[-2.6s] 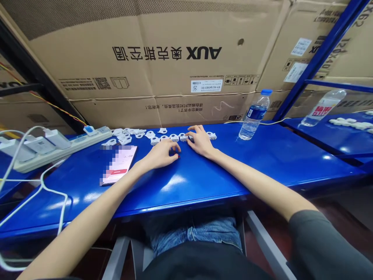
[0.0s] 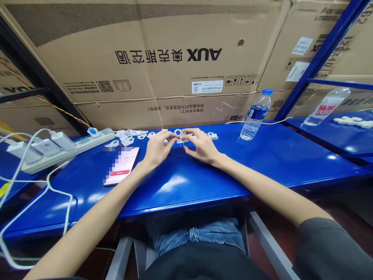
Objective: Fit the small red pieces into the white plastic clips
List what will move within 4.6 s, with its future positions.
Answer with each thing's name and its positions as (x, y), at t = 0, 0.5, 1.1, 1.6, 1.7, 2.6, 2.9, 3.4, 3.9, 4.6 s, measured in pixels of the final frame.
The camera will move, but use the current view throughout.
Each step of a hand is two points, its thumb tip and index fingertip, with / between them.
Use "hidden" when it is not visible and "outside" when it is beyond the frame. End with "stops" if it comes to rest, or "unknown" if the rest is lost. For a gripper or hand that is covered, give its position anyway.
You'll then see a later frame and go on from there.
white plastic clip: (165, 140) (165, 140) (165, 140) (165, 140) (165, 140) (165, 140) (165, 140) (165, 140) (164, 136) (176, 138)
left hand: (178, 137)/(178, 138) (177, 138)/(177, 139) (177, 139)/(177, 139) (177, 139)/(177, 140) (177, 138)/(177, 139) (171, 153)/(171, 152) (168, 156)/(170, 155) (163, 146)/(165, 145) (160, 141)/(162, 139) (175, 139)/(174, 140)
right hand: (186, 145)/(180, 139) (185, 146)/(180, 140) (185, 146)/(180, 141) (184, 147)/(179, 141) (184, 147)/(179, 141) (180, 142)/(179, 137) (178, 142)/(176, 137) (174, 142)/(173, 136) (166, 143)/(165, 139) (181, 147)/(179, 141)

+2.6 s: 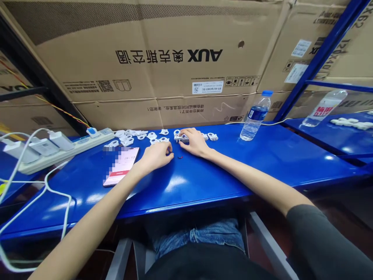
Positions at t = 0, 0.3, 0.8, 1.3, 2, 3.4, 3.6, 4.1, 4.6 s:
white plastic clip: (164, 139) (164, 139) (164, 139) (165, 137) (177, 138) stops
left hand: (171, 153)/(171, 153) (168, 156)/(171, 156) (164, 147)/(165, 146) (161, 141)/(162, 139) (175, 139)/(175, 140) (178, 139)/(173, 139) (176, 139)/(174, 139) (174, 143)/(174, 139) (174, 142)/(175, 140)
right hand: (181, 142)/(179, 137) (178, 142)/(176, 138) (175, 143)/(173, 137) (166, 143)/(165, 139) (182, 147)/(180, 142) (180, 149)/(176, 142) (180, 148)/(177, 142) stops

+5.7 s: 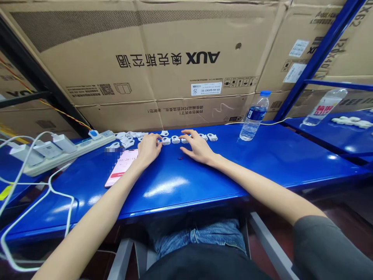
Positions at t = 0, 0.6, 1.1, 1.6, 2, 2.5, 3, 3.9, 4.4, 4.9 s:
white plastic clip: (157, 142) (154, 142) (174, 136) (182, 136) (182, 136) (179, 138) (178, 139) (178, 138) (166, 137) (154, 140)
small red piece: (180, 159) (180, 159) (180, 159) (180, 159) (179, 157) (175, 140) (175, 139) hidden hidden hidden
left hand: (161, 142)/(162, 141) (151, 145)/(151, 144) (171, 141)/(172, 140) (175, 152)/(178, 150) (177, 159)/(178, 159) (175, 140)/(176, 140) (174, 140)/(175, 140) (175, 145)/(177, 143) (165, 140)/(164, 140) (152, 143)/(153, 143)

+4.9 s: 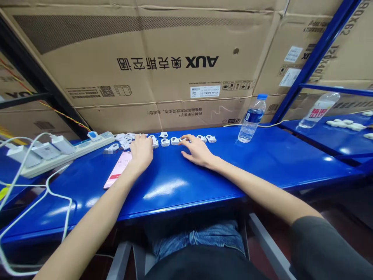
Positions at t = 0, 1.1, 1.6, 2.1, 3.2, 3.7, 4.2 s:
left hand: (152, 144)/(152, 145) (178, 176)/(169, 159) (181, 176)/(171, 161) (127, 151)/(144, 137) (171, 136)/(165, 121) (181, 173)/(179, 158) (186, 163)/(185, 163)
right hand: (183, 151)/(179, 145) (189, 169)/(195, 155) (189, 172)/(196, 156) (231, 145)/(219, 130) (199, 138)/(201, 121) (186, 169)/(188, 156) (211, 132)/(208, 119)

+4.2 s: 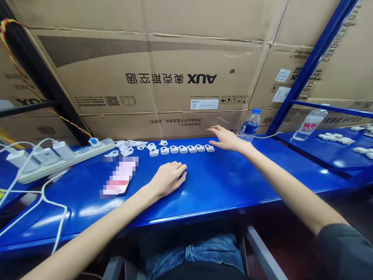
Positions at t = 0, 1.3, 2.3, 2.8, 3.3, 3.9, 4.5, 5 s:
white plastic clip: (200, 148) (200, 148) (200, 148) (200, 148) (200, 148) (196, 144) (185, 155) (184, 156)
white plastic clip: (209, 148) (185, 153) (200, 142) (208, 146) stops
small red piece: hidden hidden (180, 162) (187, 172) stops
left hand: (185, 172)/(184, 172) (178, 161)/(178, 157) (179, 164)/(180, 164) (182, 171)/(184, 172) (182, 171)/(185, 171) (179, 163)/(181, 160) (181, 160)/(181, 160) (181, 160)/(180, 162)
right hand: (210, 142)/(207, 130) (192, 159)/(188, 157) (203, 147)/(201, 144) (213, 147)/(211, 147) (207, 149)/(205, 144) (202, 148)/(200, 147) (190, 160)/(188, 158) (190, 160)/(188, 158)

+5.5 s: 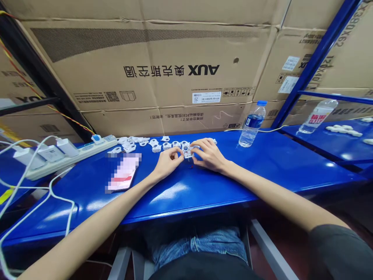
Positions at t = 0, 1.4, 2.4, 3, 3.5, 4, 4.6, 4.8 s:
white plastic clip: (195, 145) (195, 145) (195, 145) (189, 146) (186, 150) (186, 152) (195, 142) (194, 143)
white plastic clip: (186, 151) (204, 143) hidden hidden hidden hidden hidden hidden
small red piece: (183, 156) (192, 166) stops
small red piece: hidden hidden hidden hidden hidden (183, 157) (190, 166) (190, 166)
left hand: (185, 156)/(183, 158) (185, 166)/(186, 168) (182, 162)/(184, 163) (181, 156)/(182, 154) (182, 156)/(182, 157) (183, 158)/(183, 159) (184, 165)/(185, 166) (183, 166)/(186, 167)
right hand: (193, 154)/(190, 154) (208, 144)/(208, 144) (198, 149)/(197, 146) (194, 151)/(192, 149) (192, 155)/(190, 154) (192, 156)/(189, 154) (199, 146)/(197, 144) (198, 145)/(196, 144)

